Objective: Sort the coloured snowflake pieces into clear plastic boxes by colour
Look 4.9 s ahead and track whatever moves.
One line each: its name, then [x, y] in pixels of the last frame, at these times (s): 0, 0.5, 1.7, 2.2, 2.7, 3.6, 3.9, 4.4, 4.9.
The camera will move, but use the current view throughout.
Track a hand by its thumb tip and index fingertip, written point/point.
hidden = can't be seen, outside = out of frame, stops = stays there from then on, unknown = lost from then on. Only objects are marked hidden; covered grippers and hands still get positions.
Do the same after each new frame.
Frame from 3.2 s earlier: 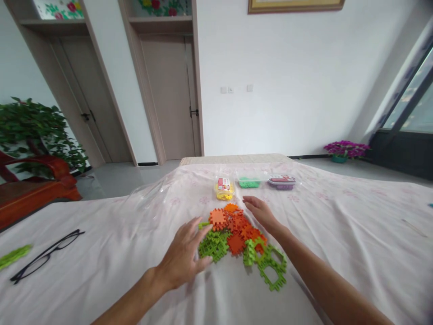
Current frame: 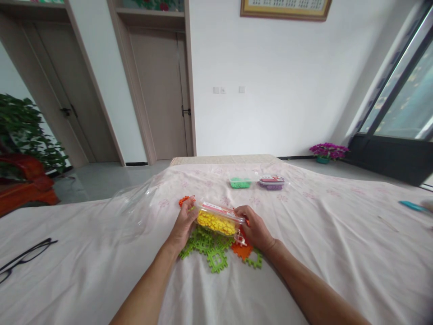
clear labelled clamshell box (yellow pieces): [218, 219] [228, 219] [219, 221] [220, 219] [218, 213] [222, 198] [225, 212] [221, 223] [218, 234]
bunch of yellow snowflake pieces: [216, 223] [221, 223] [218, 221] [218, 218] [213, 213] [228, 224] stops
left hand: [197, 207]/[197, 198] [229, 239]/[214, 201] [218, 229]/[220, 207] [219, 229]/[217, 208] [211, 224]/[201, 199] [208, 216]/[189, 186] [208, 235]/[189, 196] [212, 248]/[187, 213] [200, 231]/[201, 223]
right hand: [242, 218]/[237, 218] [243, 215]/[241, 211] [225, 213]/[229, 222] [233, 214]/[237, 219] [238, 214]/[244, 219] [275, 185]/[273, 188] [261, 190]/[263, 201] [254, 200]/[252, 196] [244, 203]/[244, 204]

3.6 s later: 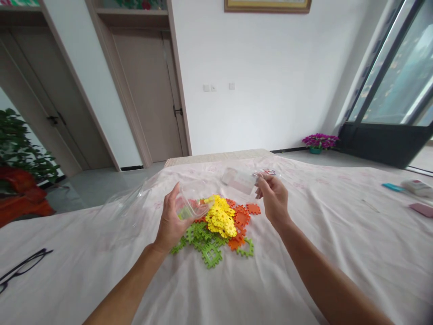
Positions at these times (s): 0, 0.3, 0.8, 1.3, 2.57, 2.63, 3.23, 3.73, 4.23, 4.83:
clear labelled clamshell box (yellow pieces): [213, 194] [217, 207] [213, 218] [211, 229] [102, 199] stops
pile of orange and lime green pieces: [215, 237] [215, 237] [215, 237] [215, 237] [215, 237] [215, 237] [215, 237] [215, 237] [213, 238] [214, 253]
bunch of yellow snowflake pieces: [221, 217] [221, 217] [221, 217] [221, 217] [221, 217] [221, 217] [221, 217] [221, 217] [219, 217] [218, 232]
left hand: [198, 213]/[177, 185] [198, 230]/[179, 195] [204, 242]/[178, 211] [192, 228]/[194, 220] [92, 199]/[87, 205] [93, 199]/[88, 206] [58, 200]/[75, 206] [35, 226]/[33, 209] [203, 212]/[198, 204] [201, 217]/[202, 205]
right hand: [260, 178]/[259, 181] [247, 184]/[250, 194] [241, 194]/[240, 190] [231, 197]/[232, 198] [220, 216]/[218, 213] [219, 216]/[218, 214] [227, 208]/[225, 205] [246, 200]/[245, 196] [235, 206]/[232, 201] [217, 212]/[213, 203]

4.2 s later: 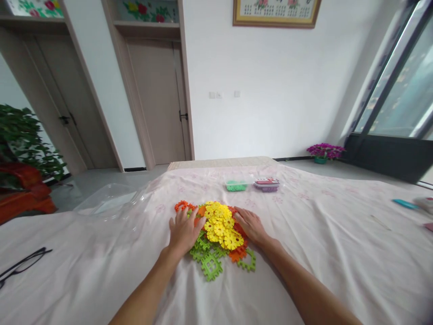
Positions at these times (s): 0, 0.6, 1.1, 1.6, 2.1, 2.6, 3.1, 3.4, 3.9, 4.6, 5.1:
clear labelled clamshell box (purple pieces): [267, 184] [267, 184] [267, 184] [267, 183] [277, 198] [221, 209] [222, 201] [213, 219] [212, 219] [221, 204] [221, 200]
pile of orange and lime green pieces: [214, 247] [215, 265] stops
bunch of yellow snowflake pieces: [221, 226] [221, 242] [212, 248] stops
bunch of purple snowflake pieces: [267, 188] [267, 188] [267, 188] [267, 185] [280, 200] [219, 213] [216, 216] [214, 219] [211, 224] [208, 211] [232, 234]
left hand: [204, 219]/[200, 210] [203, 224]/[204, 212] [195, 221]/[196, 213] [197, 221]/[196, 212] [197, 220]/[196, 211] [208, 226]/[207, 211] [210, 230]/[211, 211] [223, 234]/[213, 205] [218, 225]/[213, 204] [207, 218]/[210, 200] [199, 215]/[200, 195]
right hand: [237, 215]/[234, 209] [219, 220]/[215, 211] [259, 201]/[257, 191] [262, 189]/[259, 185] [260, 199]/[258, 198] [224, 225]/[227, 223] [214, 206]/[218, 208] [215, 204]/[219, 211] [212, 207]/[216, 215] [252, 188]/[253, 198] [263, 182]/[258, 187]

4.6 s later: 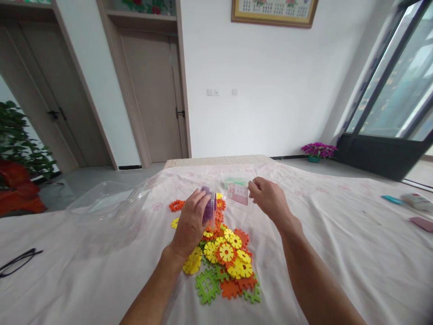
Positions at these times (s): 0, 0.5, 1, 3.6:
clear labelled clamshell box (purple pieces): [222, 200] [222, 197] [211, 213] [81, 273]
bunch of purple snowflake pieces: [208, 208] [238, 234] stops
left hand: [206, 215]/[210, 198] [198, 212]/[199, 192] [196, 235]/[179, 204] [162, 314]/[169, 314]
right hand: [251, 185]/[252, 194] [262, 179]/[257, 184] [243, 184]/[237, 187] [249, 199]/[248, 193]

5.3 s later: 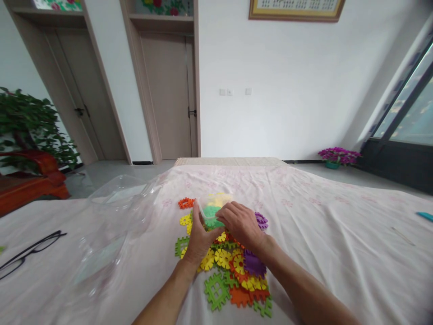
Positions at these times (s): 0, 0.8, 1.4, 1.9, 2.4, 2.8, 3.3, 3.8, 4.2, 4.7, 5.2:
clear hinged plastic box (green pieces): [216, 212] [217, 215] [218, 216] [220, 216] [224, 210] [228, 209] [227, 213] [233, 219] [227, 226] [183, 243] [122, 253]
bunch of bright green snowflake pieces: [214, 217] [219, 220] [220, 221] [223, 220] [219, 216] [235, 222] [219, 244] stops
left hand: [223, 224]/[198, 201] [220, 226]/[207, 206] [222, 226]/[207, 208] [222, 231]/[205, 206] [218, 223]/[201, 200] [209, 224]/[225, 214] [211, 220]/[197, 199] [198, 221]/[216, 214] [214, 236]/[195, 206] [165, 264]/[127, 235] [118, 270]/[60, 253]
right hand: [218, 218]/[219, 219] [230, 217]/[230, 219] [231, 219]/[221, 211] [238, 213]/[228, 209] [258, 190]/[254, 190] [259, 191]/[253, 190] [257, 196]/[252, 185] [255, 204]/[247, 198] [244, 207]/[236, 202] [236, 203]/[216, 206] [182, 220]/[179, 213]

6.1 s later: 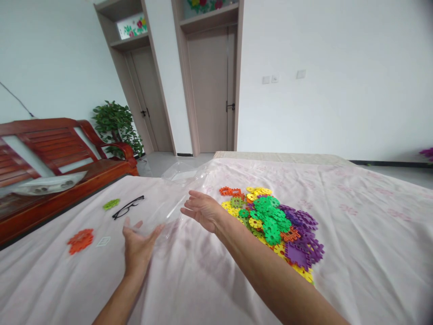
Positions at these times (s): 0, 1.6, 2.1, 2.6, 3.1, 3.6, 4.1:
clear hinged plastic box (green pieces): [157, 209] [154, 211] [151, 213] [148, 215] stops
pile of orange and lime green pieces: [267, 235] [267, 235] [267, 235] [267, 235] [275, 262] [268, 257] [268, 251]
bunch of yellow snowflake pieces: [252, 221] [252, 221] [252, 221] [252, 221] [262, 230] [274, 257] [277, 256]
bunch of purple snowflake pieces: [301, 237] [301, 237] [301, 237] [301, 237] [305, 246] [267, 234] [276, 234]
bunch of bright green snowflake pieces: [270, 218] [270, 218] [270, 218] [270, 218] [269, 220] [245, 253] [248, 254]
right hand: [185, 204]/[190, 191] [203, 232]/[200, 220] [225, 227]/[221, 219] [300, 201]/[298, 194] [281, 206]/[277, 206] [264, 207]/[249, 204] [265, 212]/[260, 208]

